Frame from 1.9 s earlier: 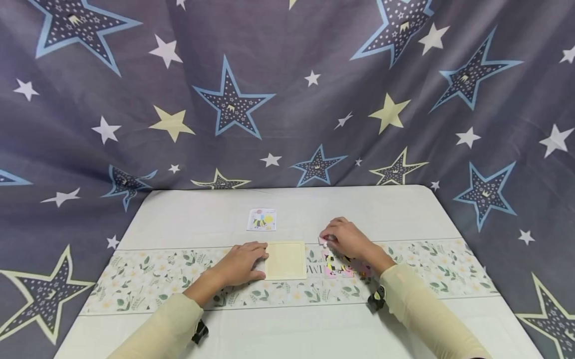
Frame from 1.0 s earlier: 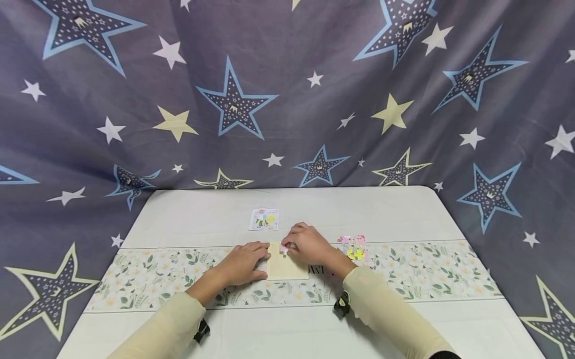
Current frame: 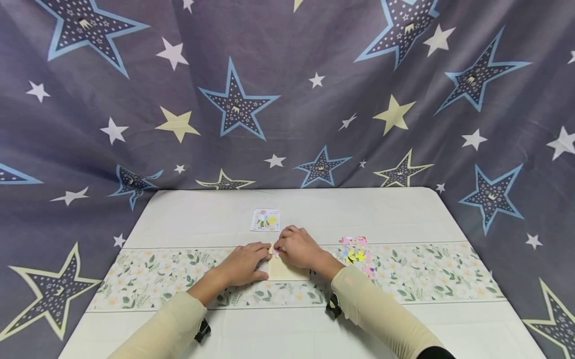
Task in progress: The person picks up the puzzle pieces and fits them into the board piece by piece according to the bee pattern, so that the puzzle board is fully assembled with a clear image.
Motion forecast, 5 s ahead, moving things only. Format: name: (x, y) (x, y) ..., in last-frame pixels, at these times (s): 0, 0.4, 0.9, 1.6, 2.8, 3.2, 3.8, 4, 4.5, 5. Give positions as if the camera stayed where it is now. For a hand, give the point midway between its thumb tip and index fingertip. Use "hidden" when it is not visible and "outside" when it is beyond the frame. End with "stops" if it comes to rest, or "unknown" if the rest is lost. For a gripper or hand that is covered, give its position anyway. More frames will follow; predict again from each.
pink edge puzzle piece with red flower: (347, 241) (347, 241) (347, 241) hidden (346, 242) (335, 243) (313, 246) (303, 248) (290, 249) (286, 249)
right hand: (271, 249) (273, 248) (290, 241) (324, 235) (338, 241) (329, 241) (306, 244) (298, 247) (284, 248) (281, 249)

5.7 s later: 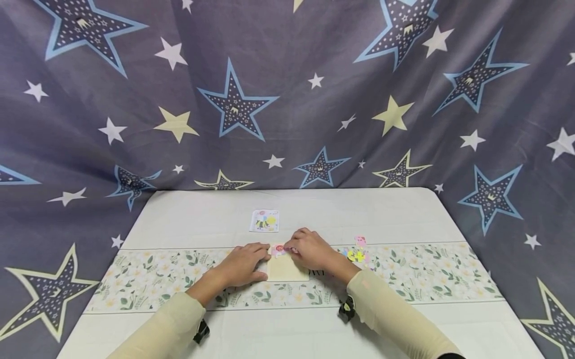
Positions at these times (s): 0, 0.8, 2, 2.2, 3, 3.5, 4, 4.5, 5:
bright pink corner puzzle piece: (361, 240) (361, 240) (362, 241) (362, 242) (354, 244) (334, 246) (314, 249) (301, 250) (298, 250)
right hand: (281, 250) (312, 239) (353, 240) (353, 241) (348, 241) (327, 243) (307, 246) (295, 249) (291, 249)

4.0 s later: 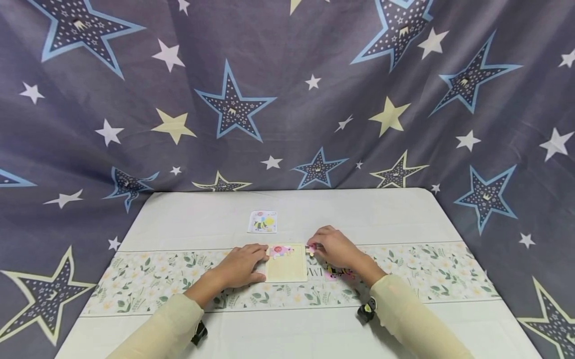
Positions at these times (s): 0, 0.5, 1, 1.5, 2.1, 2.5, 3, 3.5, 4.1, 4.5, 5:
bright pink corner puzzle piece: (312, 249) (299, 251) stops
puzzle piece with striped bee tail: (330, 260) (330, 260) (330, 260) (330, 260) (330, 260) (330, 260) (330, 260) (330, 260) (314, 258) (296, 259) (279, 262)
right hand: (305, 247) (293, 250) (289, 250) (290, 250) (307, 247) (316, 252) (320, 258) (320, 258) (307, 255) (290, 256) (274, 258)

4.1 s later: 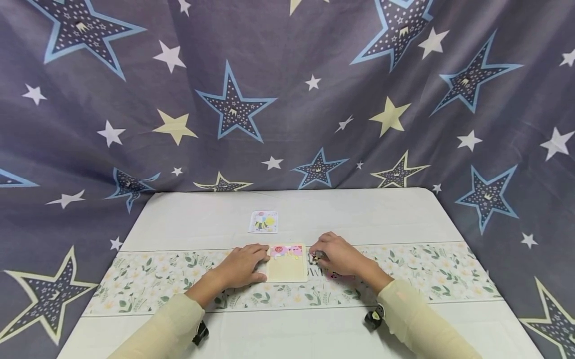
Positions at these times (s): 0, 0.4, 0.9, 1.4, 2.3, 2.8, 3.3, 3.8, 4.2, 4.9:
puzzle piece with striped bee tail: (314, 258) (297, 259) (280, 262) (275, 262) stops
right hand: (307, 255) (290, 256) (275, 259) (270, 260) (269, 261) (272, 259) (288, 251) (305, 248) (323, 246) (339, 255)

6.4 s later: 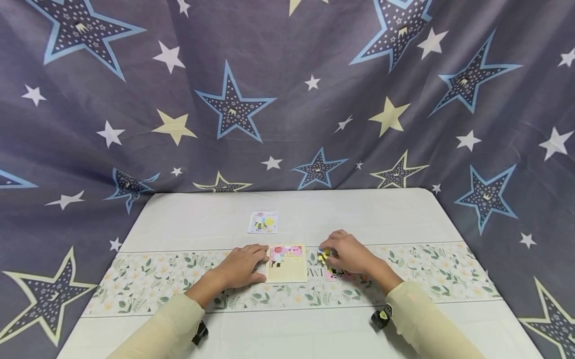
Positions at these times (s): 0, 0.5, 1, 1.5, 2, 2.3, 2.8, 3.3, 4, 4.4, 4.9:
puzzle piece with bee body and wing: (324, 256) (303, 259) (289, 261) stops
right hand: (316, 253) (295, 255) (282, 258) (280, 260) (279, 261) (281, 259) (299, 249) (320, 247) (348, 250) (353, 255) (353, 256)

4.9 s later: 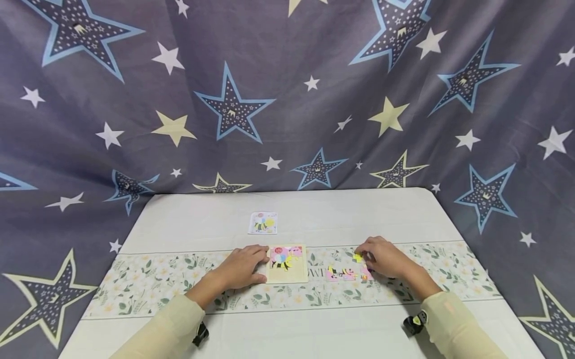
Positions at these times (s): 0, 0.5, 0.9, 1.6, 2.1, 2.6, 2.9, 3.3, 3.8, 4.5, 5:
puzzle piece with yellow bee face: (359, 257) (344, 255) (321, 256) (297, 261) stops
right hand: (353, 255) (337, 253) (314, 254) (293, 259) (290, 261) (290, 260) (291, 260) (305, 254) (319, 261) (323, 274) (323, 274)

